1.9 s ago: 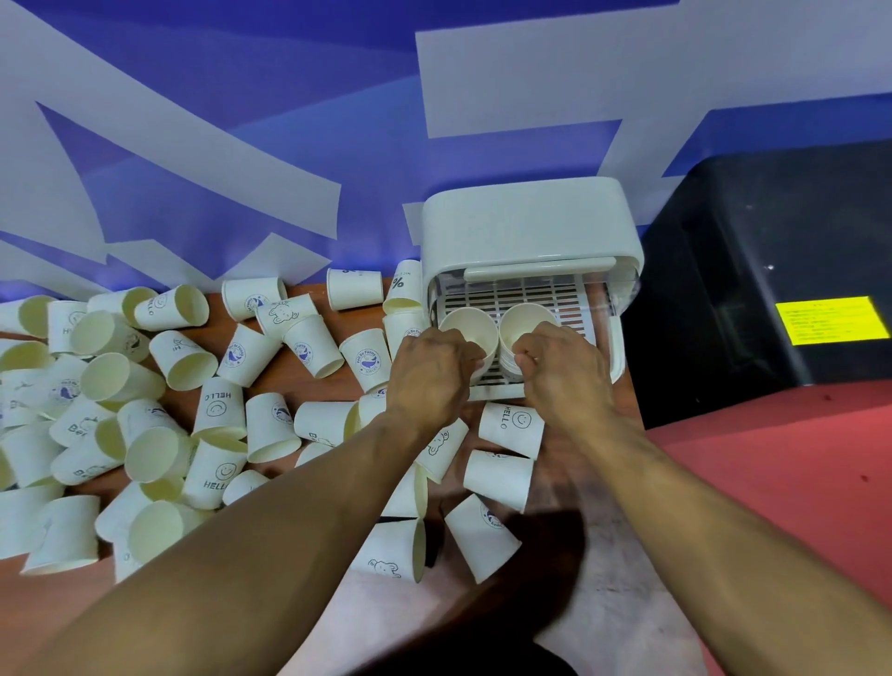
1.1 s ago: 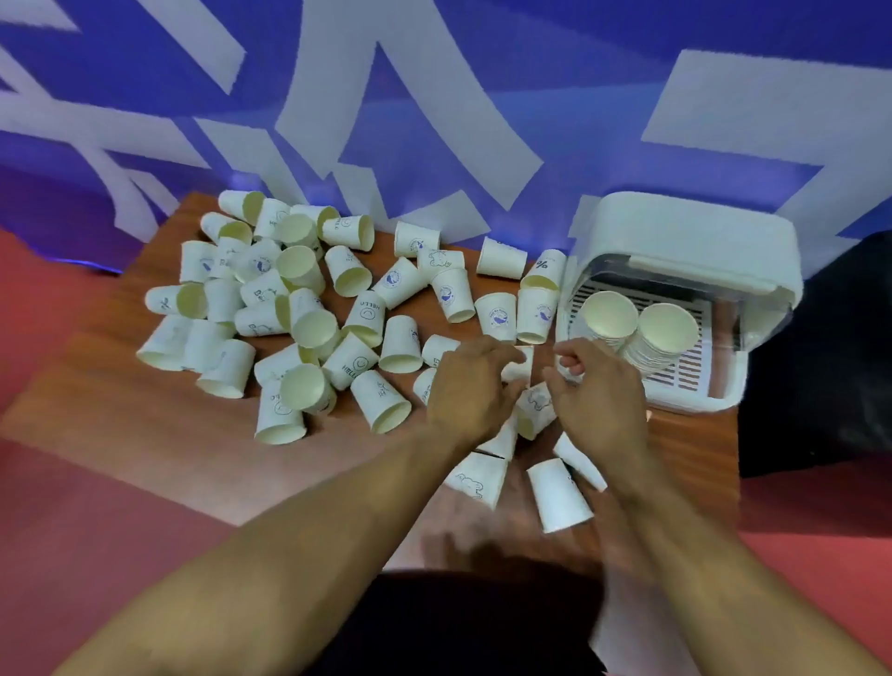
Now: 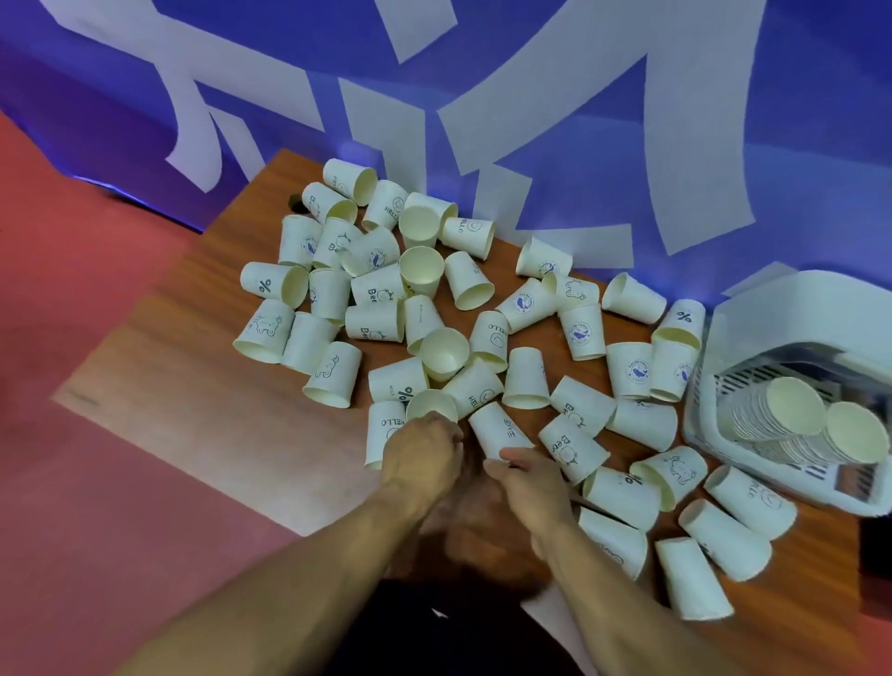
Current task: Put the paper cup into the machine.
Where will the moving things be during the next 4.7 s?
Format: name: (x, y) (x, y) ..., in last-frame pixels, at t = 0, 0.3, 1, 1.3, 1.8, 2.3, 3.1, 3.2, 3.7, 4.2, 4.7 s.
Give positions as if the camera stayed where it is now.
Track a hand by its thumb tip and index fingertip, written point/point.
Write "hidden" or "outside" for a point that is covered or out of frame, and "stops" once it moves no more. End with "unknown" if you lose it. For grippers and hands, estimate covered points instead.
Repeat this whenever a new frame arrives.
white paper cup: (432, 410) (441, 413) (620, 421) (740, 425) (876, 415) (867, 398) (829, 406) (819, 407) (790, 407) (807, 410) (803, 411)
white paper cup: (499, 431) (505, 432) (667, 471) (803, 477) outside outside (872, 433) (870, 433) (868, 432) (873, 434) outside
left hand: (457, 435)/(460, 432) (436, 475)/(443, 463) (611, 470)/(625, 463) (734, 474)/(743, 467) (882, 454)/(875, 451) (867, 434)/(867, 431) (835, 441)/(822, 436) (827, 442)/(813, 438) (803, 431)/(783, 430) (814, 433)/(804, 404) (733, 516)/(727, 493)
right hand: (483, 459)/(494, 453) (507, 445)/(513, 442) (684, 486)/(698, 470) (812, 507)/(832, 492) outside outside (850, 456)/(847, 451) (847, 456)/(841, 449) (837, 450)/(833, 444) (834, 447)/(831, 441) (818, 550)/(835, 540)

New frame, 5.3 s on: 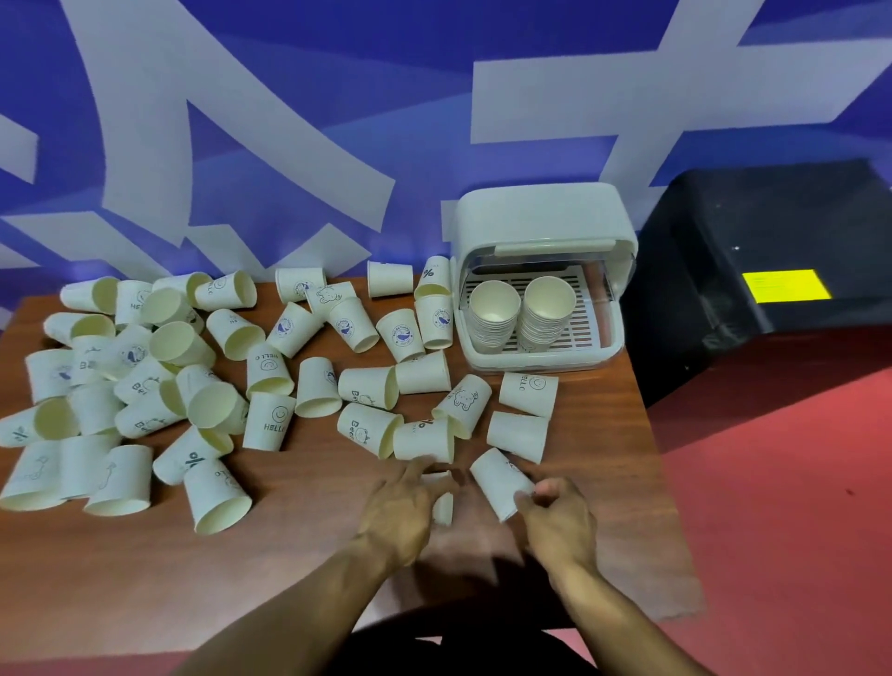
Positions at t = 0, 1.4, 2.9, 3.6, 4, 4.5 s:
white paper cup with animal drawing: (440, 502) (502, 272) (496, 303) stops
white paper cup with blue logo: (500, 482) (581, 272) (546, 299) stops
left hand: (426, 516)/(458, 484) (515, 296)/(514, 295) (484, 339)/(500, 324) (398, 368)/(396, 347) (245, 444)/(233, 423) (130, 481)/(129, 469)
right hand: (522, 493)/(531, 493) (592, 295)/(588, 272) (542, 317)/(534, 318) (443, 350)/(440, 331) (290, 412)/(282, 393) (166, 452)/(163, 434)

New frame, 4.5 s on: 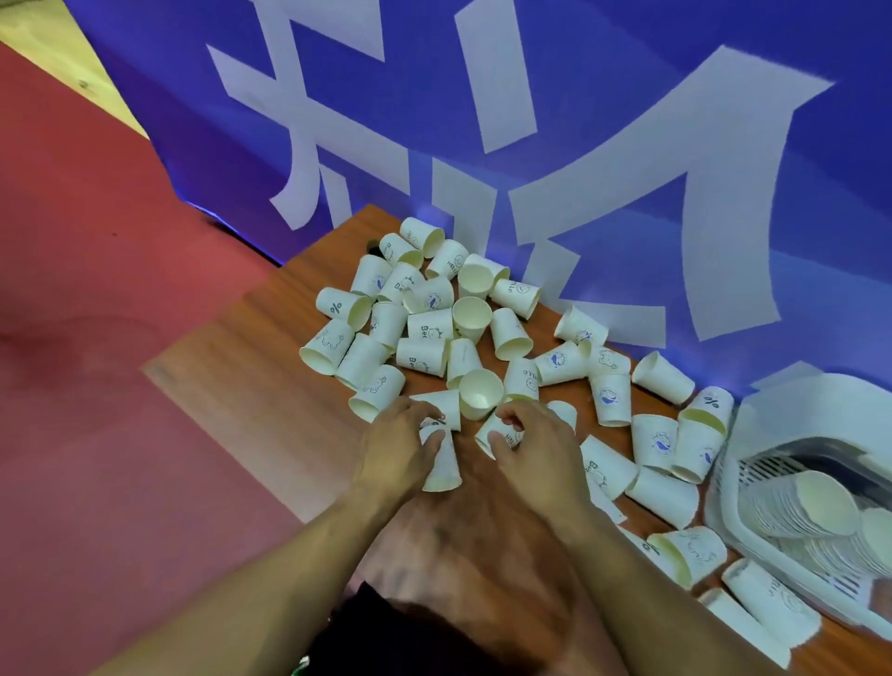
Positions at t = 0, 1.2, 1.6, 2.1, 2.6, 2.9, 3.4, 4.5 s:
white paper cup with animal drawing: (376, 393) (398, 376) (461, 362) (635, 414) (890, 496) outside (863, 495) (821, 504)
white paper cup: (479, 392) (481, 371) (512, 377) (719, 462) outside outside outside outside
left hand: (440, 427)/(437, 413) (388, 380)/(389, 378) (450, 374)/(433, 359) (630, 437)/(616, 449) outside/(891, 521) outside (871, 527)/(859, 523) (824, 524)/(811, 519)
right hand: (493, 432)/(495, 415) (463, 402)/(472, 385) (520, 393)/(522, 390) (727, 496)/(728, 479) outside outside outside (887, 569)/(888, 573)

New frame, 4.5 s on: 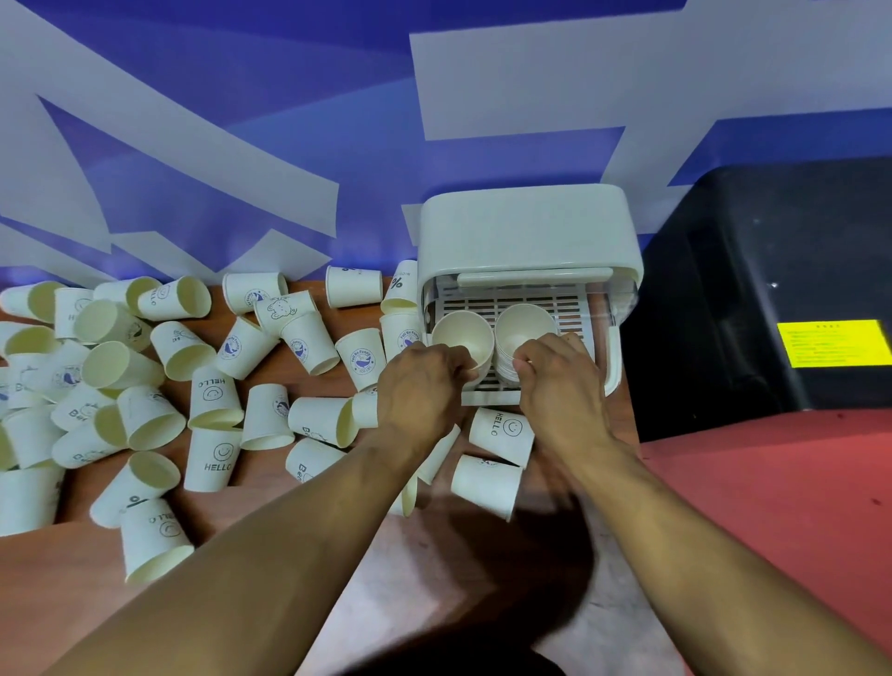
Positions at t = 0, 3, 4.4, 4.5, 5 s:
white paper cup with animal drawing: (463, 342) (325, 386) hidden hidden hidden
white paper cup: (524, 334) (352, 391) hidden hidden hidden
white paper cup with percent sign: (134, 488) (128, 500) (457, 319) (460, 323) (461, 337)
white paper cup with HELLO smiley: (155, 541) (161, 549) (554, 311) (552, 312) (528, 334)
left hand: (468, 361)/(467, 358) (103, 503)/(109, 499) (464, 359)/(460, 356) (465, 363)/(463, 360) (469, 360)/(467, 364)
right hand: (532, 363)/(526, 371) (162, 540)/(149, 532) (545, 355)/(539, 341) (547, 355)/(538, 340) (516, 361)/(511, 354)

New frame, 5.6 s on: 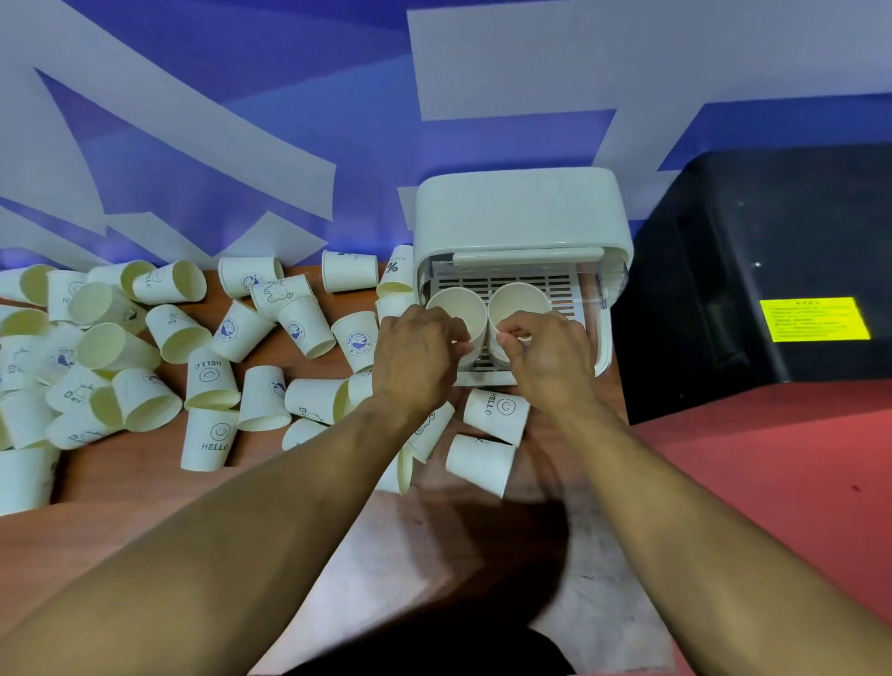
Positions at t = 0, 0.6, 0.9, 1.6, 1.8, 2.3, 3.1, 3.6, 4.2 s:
white paper cup with black lettering: (84, 421) (84, 421) (84, 421) (84, 421) (92, 420) (134, 429) (78, 402) (196, 348) (424, 284)
white paper cup with blue logo: (145, 399) (145, 399) (145, 399) (145, 399) (145, 399) (142, 388) (122, 394) (268, 372) (520, 326)
left hand: (465, 335)/(464, 331) (361, 407)/(340, 388) (185, 464)/(162, 454) (38, 467)/(42, 441) (54, 449)/(51, 411) (80, 449)/(96, 407) (29, 433)/(29, 437) (175, 392)/(166, 393) (440, 332)/(434, 319)
right hand: (502, 334)/(496, 329) (372, 398)/(371, 372) (203, 459)/(199, 436) (48, 470)/(71, 443) (41, 460)/(66, 432) (50, 425)/(109, 408) (85, 418)/(87, 411) (251, 401)/(241, 398) (540, 355)/(544, 346)

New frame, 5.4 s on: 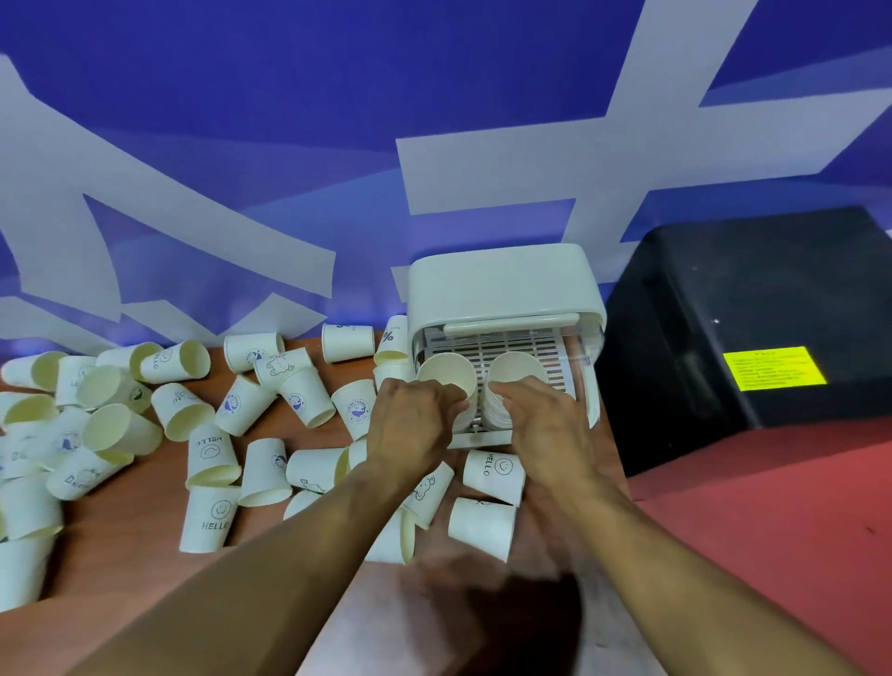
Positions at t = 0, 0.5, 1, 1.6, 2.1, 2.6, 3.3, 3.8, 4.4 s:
white paper cup with HELLO smiley: (212, 456) (212, 456) (212, 456) (212, 456) (212, 456) (212, 456) (214, 444) (196, 454) (160, 455)
white paper cup with HELLO smiley: (209, 517) (209, 517) (209, 517) (209, 517) (209, 517) (202, 515) (233, 507) (212, 501) (194, 495)
left hand: (461, 392)/(455, 407) (468, 391)/(464, 404) (466, 396)/(462, 369) (312, 535)/(304, 501) (140, 580)/(133, 549) (91, 562)/(103, 546) (170, 504)/(210, 466) (134, 503)/(152, 474) (115, 503)/(123, 489)
right hand: (518, 414)/(491, 387) (502, 399)/(480, 380) (486, 403)/(475, 376) (315, 541)/(301, 501) (152, 584)/(151, 549) (148, 535)/(167, 496) (174, 553)/(194, 539) (169, 536)/(177, 525) (138, 525)/(133, 513)

